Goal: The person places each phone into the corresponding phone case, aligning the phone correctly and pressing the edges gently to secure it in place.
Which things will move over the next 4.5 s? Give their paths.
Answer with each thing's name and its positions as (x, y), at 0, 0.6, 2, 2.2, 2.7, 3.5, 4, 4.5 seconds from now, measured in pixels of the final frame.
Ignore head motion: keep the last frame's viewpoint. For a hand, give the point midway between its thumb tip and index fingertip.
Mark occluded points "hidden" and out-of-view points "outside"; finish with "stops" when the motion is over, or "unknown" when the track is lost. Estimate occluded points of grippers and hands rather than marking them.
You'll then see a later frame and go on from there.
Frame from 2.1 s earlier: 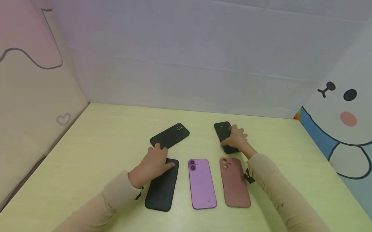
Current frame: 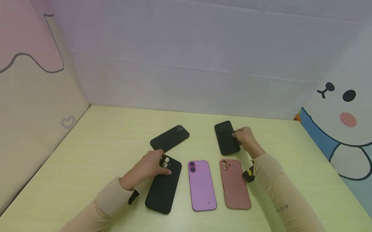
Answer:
black phone case: (163, 185) (163, 179) (171, 151) (173, 150) (178, 147) (184, 146) (187, 145) (188, 145)
black phone: (227, 138) (226, 138) (219, 136) (218, 136) (212, 138) (205, 142) stops
left hand: (167, 167) (164, 158) (167, 134) (169, 133) (173, 130) (177, 129) (180, 128) (180, 129)
right hand: (233, 133) (233, 133) (227, 133) (225, 133) (220, 134) (213, 138) (211, 139) (208, 139)

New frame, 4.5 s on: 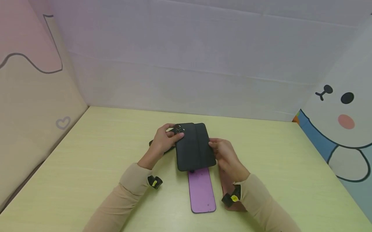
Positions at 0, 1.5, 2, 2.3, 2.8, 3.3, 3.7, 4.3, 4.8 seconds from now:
black phone: (203, 145) (202, 147) (202, 147) (199, 149) (196, 149) stops
right hand: (208, 141) (203, 144) stops

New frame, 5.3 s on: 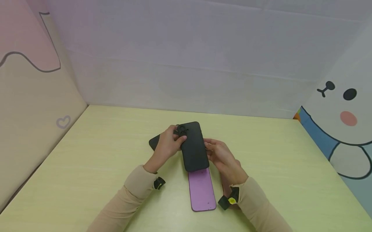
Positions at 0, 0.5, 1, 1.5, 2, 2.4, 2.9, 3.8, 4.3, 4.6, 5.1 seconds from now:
black phone case: (194, 147) (194, 147) (196, 146) (195, 146) (198, 146) (203, 140) (205, 137) (206, 140) (203, 140) stops
black phone: (194, 147) (195, 147) (196, 146) (195, 146) (198, 146) (203, 140) (205, 137) (206, 140) (203, 140) stops
left hand: (182, 132) (182, 132) (184, 131) (184, 131) (188, 130) (194, 139) (196, 148) (193, 146) (190, 145) stops
right hand: (202, 142) (200, 142) (201, 141) (201, 141) (203, 142) (210, 137) (213, 135) (218, 129) (218, 128) (218, 130) (220, 131)

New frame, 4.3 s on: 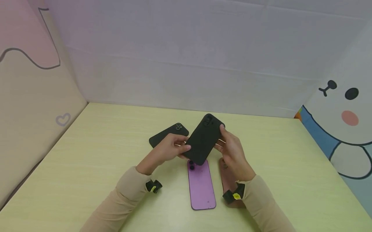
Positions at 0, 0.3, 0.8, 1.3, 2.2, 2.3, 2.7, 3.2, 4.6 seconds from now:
black phone case: (203, 139) (202, 140) (203, 142) (201, 142) (199, 131) (199, 131) (197, 132) (196, 134) (197, 137)
black phone: (203, 139) (202, 140) (203, 142) (201, 142) (199, 131) (199, 131) (197, 132) (196, 134) (197, 137)
left hand: (190, 144) (188, 144) (188, 145) (186, 143) (184, 134) (184, 134) (182, 134) stops

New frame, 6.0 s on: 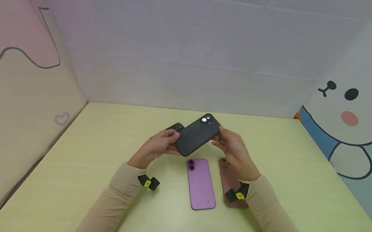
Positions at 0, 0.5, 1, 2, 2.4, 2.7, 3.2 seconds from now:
black phone case: (198, 135) (197, 142) (196, 144) (191, 132) (185, 141) (184, 143) (182, 145)
black phone: (198, 135) (197, 142) (196, 144) (191, 132) (185, 141) (184, 143) (182, 145)
left hand: (180, 138) (185, 147) (186, 147) (184, 137) (174, 127) stops
right hand: (216, 128) (218, 131) (214, 131) (197, 147) (195, 154) (194, 157) (192, 160)

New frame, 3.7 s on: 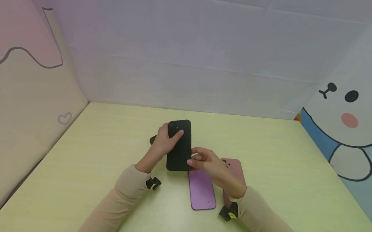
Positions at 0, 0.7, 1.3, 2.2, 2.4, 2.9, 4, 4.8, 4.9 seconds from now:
black phone case: (179, 146) (174, 146) (172, 147) (164, 160) (165, 164) (165, 171) (162, 174) stops
black phone: (179, 146) (174, 146) (172, 147) (164, 160) (165, 164) (165, 171) (162, 174) stops
left hand: (176, 128) (175, 129) (174, 129) (171, 144) (172, 148) (174, 159) (173, 164) stops
right hand: (185, 159) (181, 160) (179, 161) (209, 152) (215, 153) (225, 156) (226, 167) stops

